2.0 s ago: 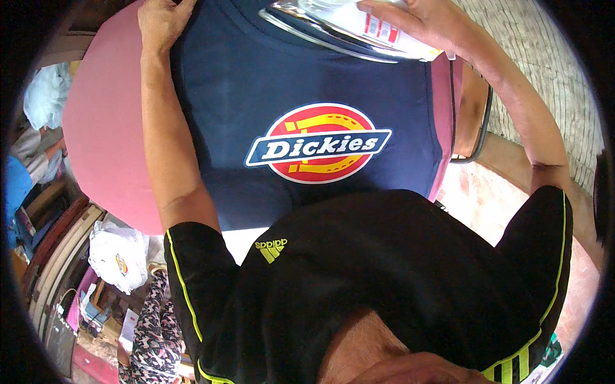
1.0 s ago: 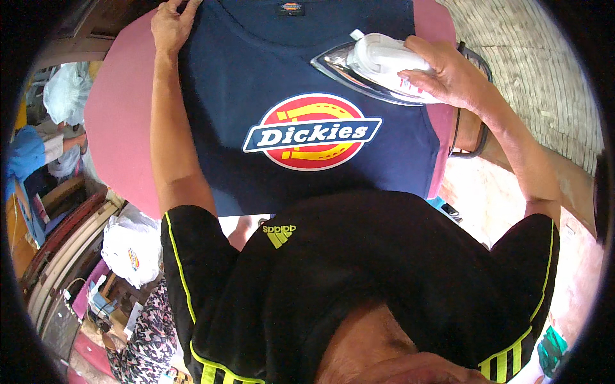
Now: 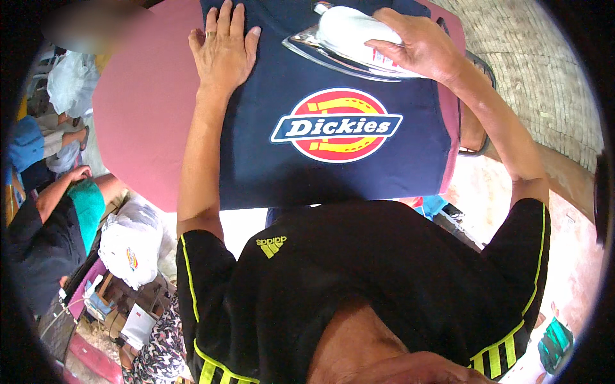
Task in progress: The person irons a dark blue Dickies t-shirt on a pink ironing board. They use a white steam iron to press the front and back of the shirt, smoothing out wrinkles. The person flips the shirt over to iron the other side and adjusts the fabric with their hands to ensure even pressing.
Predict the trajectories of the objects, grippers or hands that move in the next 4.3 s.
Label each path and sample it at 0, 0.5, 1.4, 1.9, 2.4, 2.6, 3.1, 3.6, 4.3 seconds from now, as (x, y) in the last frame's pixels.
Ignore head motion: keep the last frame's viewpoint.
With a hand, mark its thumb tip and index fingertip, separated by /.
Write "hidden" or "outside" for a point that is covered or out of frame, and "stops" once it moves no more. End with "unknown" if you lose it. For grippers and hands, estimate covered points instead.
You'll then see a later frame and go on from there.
white steam iron: (354, 42) (276, 20) (264, 2) (262, 1) (271, 1) outside (255, 13) (240, 48) (201, 147)
left hand: (256, 25)/(244, 8) (209, 2)/outside outside outside outside outside (183, 52)/(180, 53) (197, 151)/(192, 155) (180, 205)/(172, 201)
right hand: (371, 45)/(374, 24) outside outside outside outside outside outside (250, 37)/(252, 19) (211, 141)/(199, 117)

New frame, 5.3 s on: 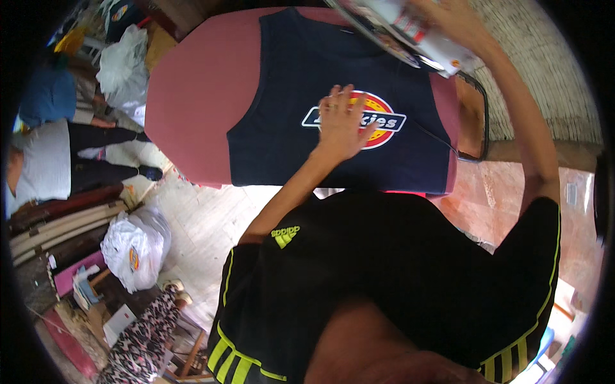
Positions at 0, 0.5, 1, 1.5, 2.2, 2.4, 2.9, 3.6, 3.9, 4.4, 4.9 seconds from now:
white steam iron: (408, 32) (432, 71) (341, 56) (341, 61) (303, 37) (300, 39) (323, 36) (295, 48) (273, 82) (241, 137) (393, 14)
left hand: (371, 122)/(361, 97) (339, 92)/(327, 65) (269, 59)/(268, 42) (268, 59)/(270, 43) (253, 25)/(256, 19) (253, 27)/(254, 22) (263, 20)/(261, 21) (235, 130)/(226, 136) (230, 131)/(224, 137) (188, 188)/(187, 180) (420, 128)/(417, 96)
right hand: outside (444, 63)/(446, 56) (346, 53)/(354, 41) (346, 59)/(353, 48) (291, 3)/(302, 5) (289, 3)/(302, 11) (317, 13)/(324, 21) (285, 28)/(291, 23) (282, 68)/(281, 55) (232, 134)/(229, 117) outside

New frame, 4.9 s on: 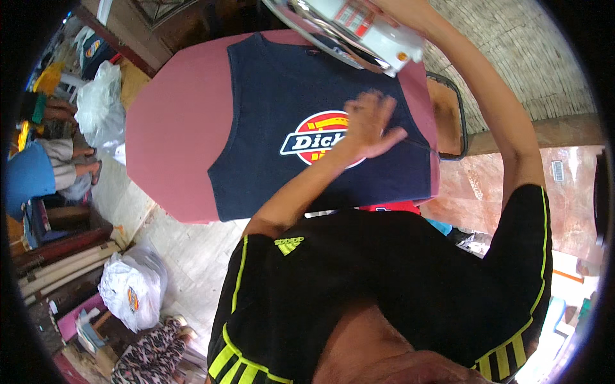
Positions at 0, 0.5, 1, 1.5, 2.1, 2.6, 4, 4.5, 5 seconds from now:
white steam iron: (351, 31) (361, 70) (341, 63) (396, 91) (383, 67) (410, 157) (441, 105) (437, 118) (438, 127)
navy Dickies sleeveless shirt: (317, 130) (317, 130) (317, 130) (317, 130) (317, 130) (317, 130) (317, 130) (316, 146) (312, 142)
left hand: (391, 135)/(383, 105) (298, 76)/(287, 56) (271, 64)/(258, 46) (331, 93)/(331, 68) (340, 101)/(344, 77) (333, 95)/(339, 73) (210, 169)/(188, 163) (206, 167)/(185, 164) (202, 170)/(189, 170)
right hand: outside (365, 57)/(368, 54) (343, 52)/(348, 49) (404, 78)/(406, 70) (386, 35)/(393, 42) (423, 160)/(431, 150) (451, 82)/(450, 91) (447, 90)/(447, 94) (449, 104)/(455, 97)

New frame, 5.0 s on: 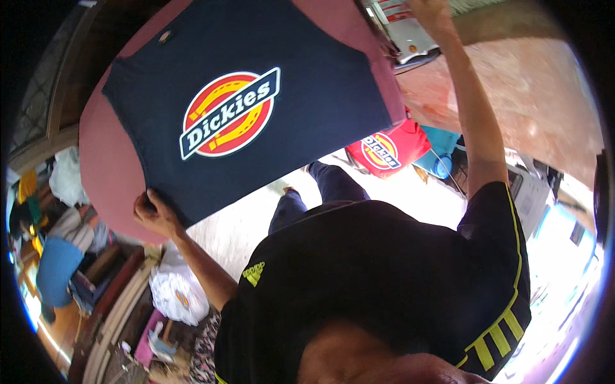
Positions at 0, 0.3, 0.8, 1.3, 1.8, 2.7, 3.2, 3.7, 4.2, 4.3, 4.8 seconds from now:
navy Dickies sleeveless shirt: (235, 108) (235, 107) (234, 99) (338, 237) (383, 241) (379, 144) stops
left hand: (150, 189)/(144, 192) (163, 200)/(152, 204) (165, 212)/(165, 213) (152, 288)/(146, 280) (295, 190)/(302, 183) (303, 122)/(296, 118) (331, 131)/(334, 135) (330, 131)/(328, 131) (328, 134)/(328, 133) (327, 136)/(327, 135) (322, 135)/(310, 136)
right hand: outside (391, 47)/(396, 35) (370, 78)/(382, 75) (450, 237)/(461, 229) (455, 252)/(461, 243) (401, 198)/(403, 196) (391, 188)/(376, 181) (401, 181)/(383, 173) (394, 182)/(388, 175) (392, 182)/(385, 175) (395, 187)/(394, 185)

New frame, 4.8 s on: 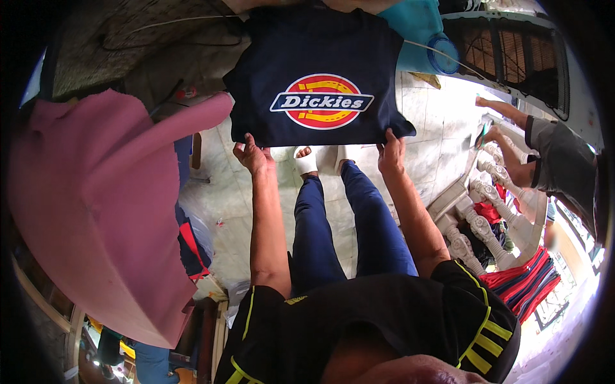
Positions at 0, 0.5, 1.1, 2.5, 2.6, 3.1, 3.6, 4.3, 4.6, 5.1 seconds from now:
navy Dickies sleeveless shirt: (320, 84) (316, 85) (278, 120) stops
navy Dickies sleeveless shirt: (176, 230) (176, 230) (176, 230) (158, 268) (158, 269) (159, 264) (158, 270) (166, 344) (205, 371) (193, 383)
left hand: (245, 132)/(239, 140) (269, 123)/(265, 118) (266, 191)/(262, 190) (193, 261)/(195, 262) (192, 261)/(194, 264) (200, 254)/(203, 259) (193, 259)/(197, 262) (164, 347)/(166, 344) (170, 360)/(177, 361) outside
right hand: (390, 126)/(389, 121) (367, 134)/(356, 144) (320, 143)/(305, 140) (121, 297)/(95, 282) (121, 299)/(95, 284) (120, 300)/(97, 283) (120, 298)/(98, 281) (124, 296)/(110, 295) (185, 353)/(170, 354) outside

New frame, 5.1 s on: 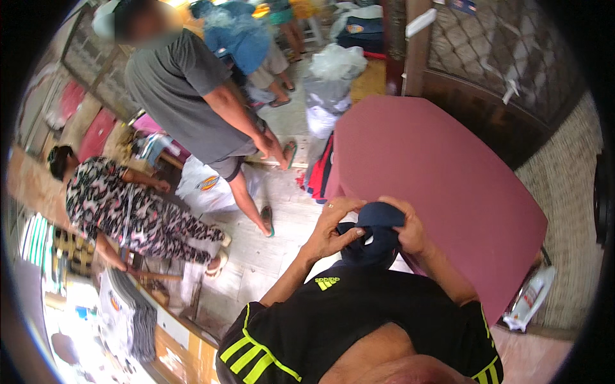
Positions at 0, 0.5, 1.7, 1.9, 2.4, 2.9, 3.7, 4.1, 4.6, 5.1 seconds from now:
navy Dickies sleeveless shirt: (373, 238) (485, 195) (414, 143) (409, 139) (408, 137) (411, 138) (376, 124) (223, 145) (226, 142) (190, 114)
left hand: (364, 224)/(364, 206) (405, 235)/(420, 198) (361, 157)/(368, 148) (363, 154)/(367, 150) (371, 149)/(371, 148) (386, 153)/(380, 146) (305, 116)/(307, 104) (149, 172)/(151, 176) (170, 162)/(171, 161) (162, 184)/(158, 177)
right hand: (382, 221)/(374, 200) (554, 181)/(549, 168) (455, 232)/(463, 224) (457, 232)/(461, 226) (471, 228)/(472, 223) (479, 214)/(481, 199) (536, 182)/(532, 162) (486, 189)/(476, 178) (326, 114)/(317, 111) (290, 135)/(284, 130)

